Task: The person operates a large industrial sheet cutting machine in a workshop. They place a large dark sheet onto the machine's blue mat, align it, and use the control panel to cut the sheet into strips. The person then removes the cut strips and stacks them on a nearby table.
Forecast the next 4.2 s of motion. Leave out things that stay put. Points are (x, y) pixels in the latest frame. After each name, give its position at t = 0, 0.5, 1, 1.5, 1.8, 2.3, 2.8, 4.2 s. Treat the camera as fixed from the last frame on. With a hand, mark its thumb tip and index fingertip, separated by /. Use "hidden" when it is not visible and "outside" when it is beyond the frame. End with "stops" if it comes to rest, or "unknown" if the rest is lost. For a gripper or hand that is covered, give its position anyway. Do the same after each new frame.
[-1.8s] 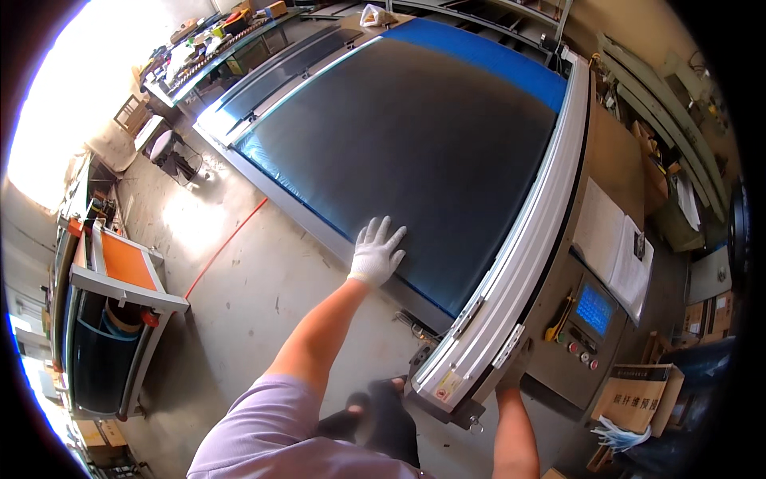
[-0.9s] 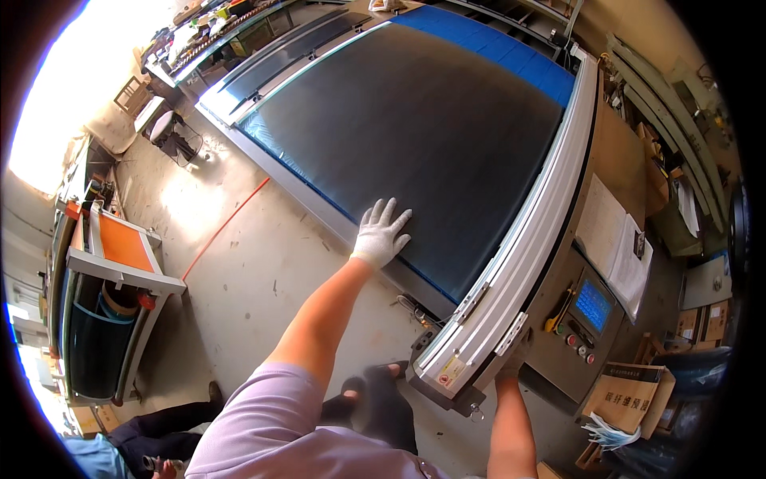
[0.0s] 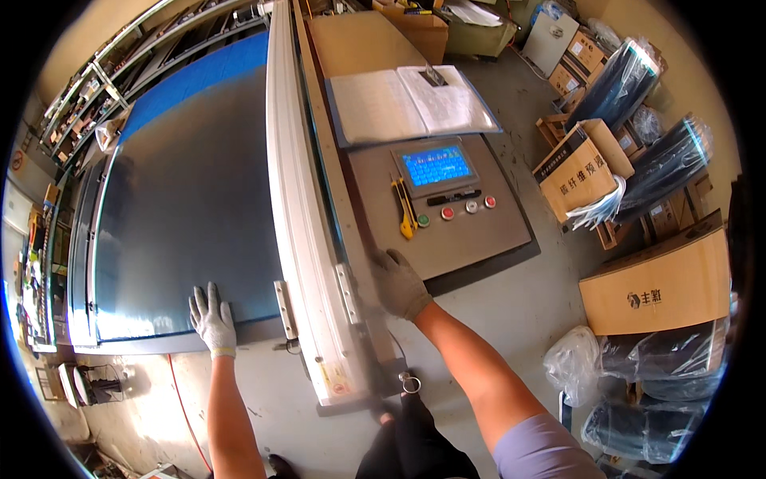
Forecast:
right hand: (374, 290)/(366, 269) (359, 284)/(359, 269) (356, 274)/(357, 264) (359, 285)/(356, 274) (360, 284)/(354, 275) (362, 286)/(357, 273) (372, 287)/(363, 267) (370, 290)/(360, 267)

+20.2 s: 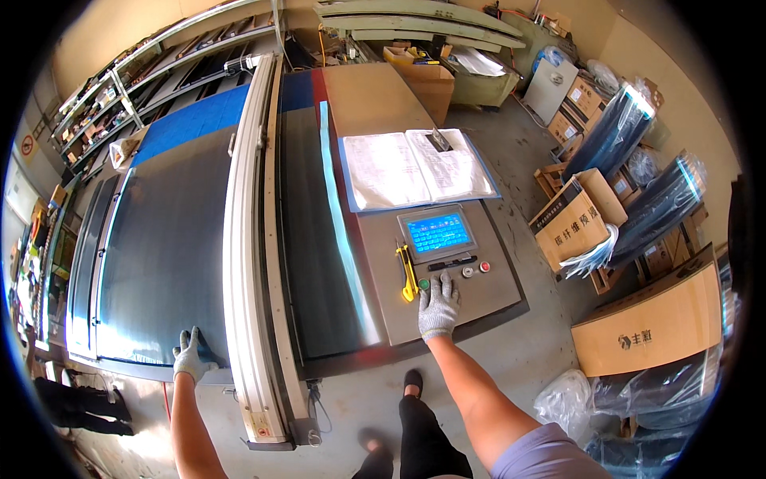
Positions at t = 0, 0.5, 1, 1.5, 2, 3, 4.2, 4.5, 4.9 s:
left hand: (215, 373)/(193, 327) (216, 372)/(193, 328) (214, 372)/(193, 329) (208, 371)/(191, 327) (167, 341)/(158, 316) (377, 252)/(373, 236) stops
right hand: (425, 289)/(436, 278) (425, 290)/(437, 278) (426, 290)/(437, 279) (425, 290)/(434, 281) (422, 291)/(435, 279) (421, 295)/(428, 280) (435, 245)/(428, 231) (439, 254)/(425, 241) (437, 253)/(424, 241)

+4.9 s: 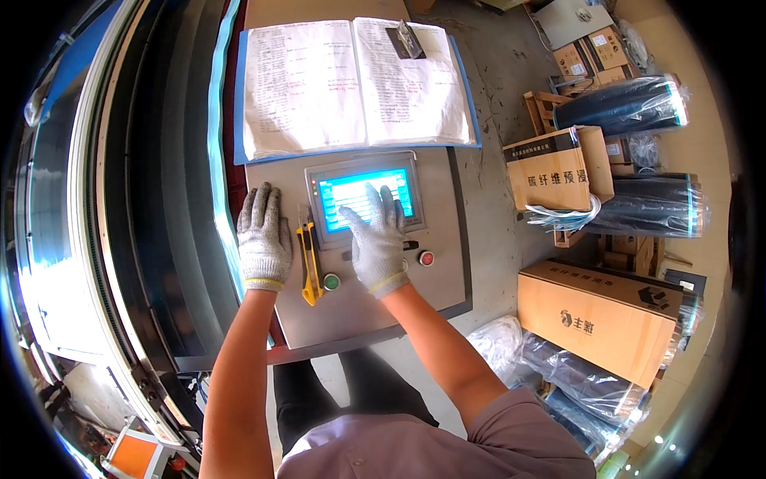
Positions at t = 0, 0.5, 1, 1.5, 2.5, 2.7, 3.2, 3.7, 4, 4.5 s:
right hand: (362, 230)/(345, 211) (398, 215)/(387, 193) (383, 218)/(371, 200) (369, 226)/(357, 204) (338, 305)/(335, 280) (336, 303)/(332, 278) (337, 289)/(355, 274) (333, 285)/(351, 266) (336, 281)/(352, 265) (333, 269)/(353, 254)

